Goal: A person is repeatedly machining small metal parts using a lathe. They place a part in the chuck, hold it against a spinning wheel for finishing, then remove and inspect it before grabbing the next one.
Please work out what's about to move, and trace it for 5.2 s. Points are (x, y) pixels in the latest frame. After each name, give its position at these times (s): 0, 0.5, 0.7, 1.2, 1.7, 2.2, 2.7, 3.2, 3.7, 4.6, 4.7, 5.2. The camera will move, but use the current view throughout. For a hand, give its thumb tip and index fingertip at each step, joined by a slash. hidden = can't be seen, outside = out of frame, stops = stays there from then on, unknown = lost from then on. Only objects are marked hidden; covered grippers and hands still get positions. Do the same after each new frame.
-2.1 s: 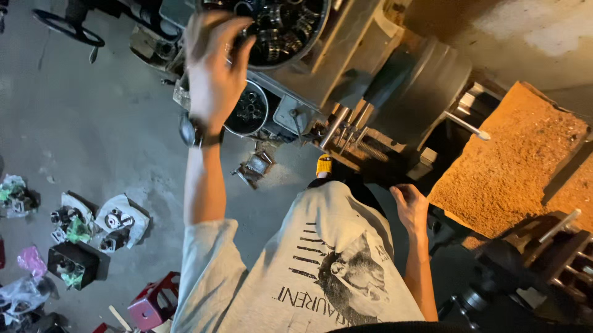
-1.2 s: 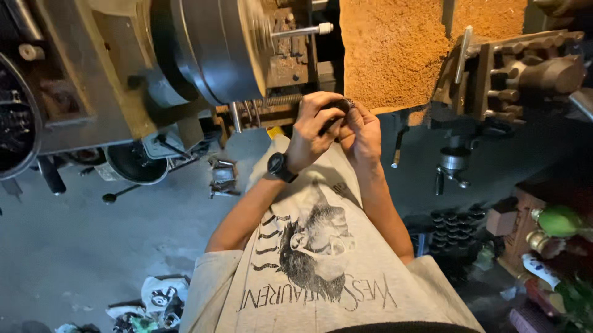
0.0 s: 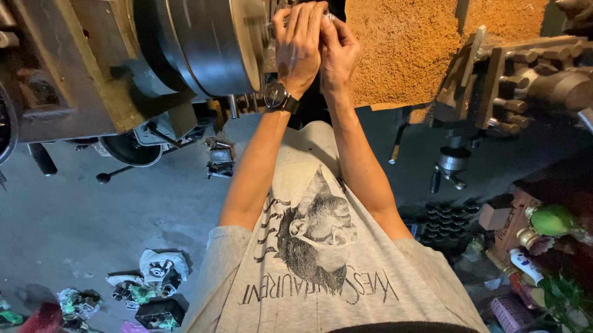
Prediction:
right hand: (324, 21)/(322, 13) (325, 20)/(318, 18) (326, 23)/(320, 19) (327, 20)/(319, 17) (325, 20)/(318, 20) (324, 24)/(316, 20) (326, 19)/(321, 16) (325, 20)/(317, 28) (323, 23)/(324, 13) (324, 24)/(319, 15) (324, 22)/(317, 22) (323, 20)/(315, 25)

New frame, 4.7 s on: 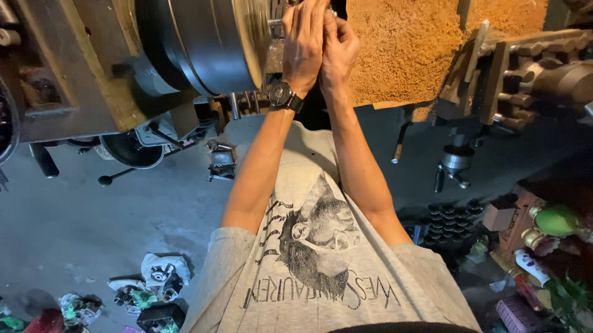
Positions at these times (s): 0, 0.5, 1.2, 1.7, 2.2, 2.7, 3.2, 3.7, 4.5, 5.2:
small metal needle-bearing cage: (333, 13) (332, 12) (331, 11) (331, 12) (340, 11) (359, 89) (301, 121) hidden hidden hidden
left hand: (324, 15)/outside (324, 15)/outside (324, 14)/outside (324, 17)/(326, 1) (336, 64)/(333, 35) (341, 104)/(345, 98) (308, 128)/(302, 124) (149, 160)/(149, 164) outside outside
right hand: (327, 16)/(320, 17) (326, 14)/(318, 20) (328, 14)/(320, 17) (327, 16)/(321, 15) (349, 21)/(345, 18) (356, 90)/(367, 77) (312, 131)/(314, 98) (324, 128)/(326, 113) (317, 126)/(319, 111) (315, 122)/(317, 106)

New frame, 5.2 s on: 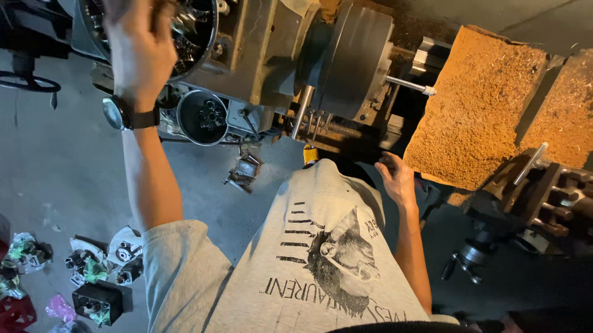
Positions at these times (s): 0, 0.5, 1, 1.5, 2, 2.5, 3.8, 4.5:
small metal needle-bearing cage: hidden (397, 171) (438, 95) (436, 90) (438, 85) (438, 87) stops
left hand: (164, 9)/(160, 4) (402, 169)/(406, 160) (426, 107)/(430, 83) (438, 90)/(441, 81) (433, 88)/(439, 74) stops
right hand: (378, 164)/(383, 153) (402, 169)/(388, 160) (436, 103)/(434, 96) (429, 94)/(427, 87) (434, 91)/(429, 86) (433, 89)/(428, 85) (431, 92)/(428, 83) (431, 90)/(424, 87)

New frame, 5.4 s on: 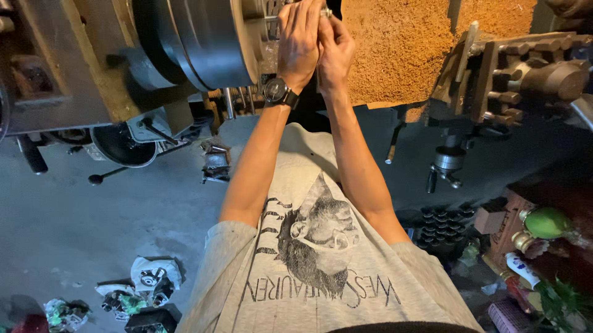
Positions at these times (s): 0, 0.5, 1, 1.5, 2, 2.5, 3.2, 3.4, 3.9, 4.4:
small metal needle-bearing cage: (326, 13) (327, 13) (327, 10) (327, 13) (364, 53) (354, 80) (327, 17) (328, 15) stops
left hand: (321, 16)/outside (321, 15)/outside (320, 17)/(321, 1) (321, 15)/outside (337, 85)/(340, 69) (349, 90)/(349, 72) (329, 32)/(319, 2) (325, 18)/(324, 3) (322, 14)/(326, 1) (322, 13)/outside
right hand: (321, 20)/(318, 12) (322, 16)/(317, 15) (322, 17)/(316, 19) (323, 19)/(320, 12) (356, 53)/(368, 38) (349, 87)/(363, 66) (333, 21)/(328, 11) (325, 23)/(321, 12) (323, 21)/(322, 11) (322, 18)/(316, 13)

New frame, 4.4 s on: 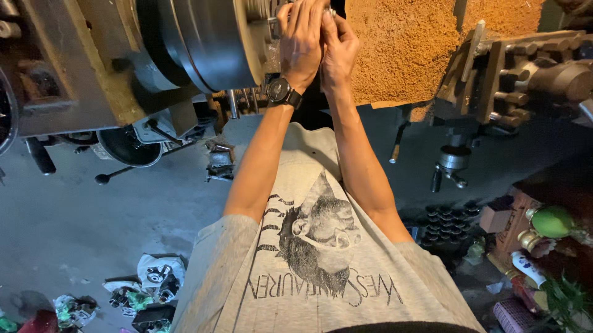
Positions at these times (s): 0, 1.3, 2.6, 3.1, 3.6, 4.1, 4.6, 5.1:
small metal needle-bearing cage: (331, 12) (329, 8) (330, 11) (328, 14) (341, 13) (373, 101) (323, 116) hidden
left hand: (325, 15)/(327, 0) (324, 14)/outside (323, 14)/outside (321, 17)/outside (338, 68)/(330, 40) (341, 127)/(345, 115) (322, 132)/(320, 123) (154, 160)/(152, 162)
right hand: (325, 19)/(319, 14) (327, 14)/(319, 19) (327, 14)/(316, 21) (326, 17)/(319, 18) (350, 27)/(350, 23) (367, 104)/(385, 87) (319, 126)/(332, 105) (332, 142)/(336, 128)

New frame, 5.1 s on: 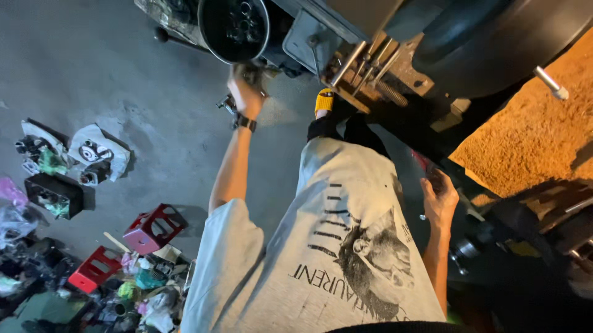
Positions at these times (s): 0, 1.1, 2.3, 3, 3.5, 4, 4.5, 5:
small metal needle-bearing cage: hidden hidden (537, 130) (575, 93) (578, 96) (574, 95) (577, 92) (579, 89)
left hand: (260, 68)/(256, 68) outside (523, 156)/(539, 137) (592, 100)/outside (583, 98)/outside (578, 95)/outside (582, 97)/outside (578, 93)/outside
right hand: (424, 178)/(435, 169) (442, 156)/(445, 152) (539, 137)/(545, 130) (555, 95)/(555, 85) (565, 96)/(553, 91) (564, 93)/(544, 88) (564, 95)/(568, 82) (573, 95)/(562, 83)

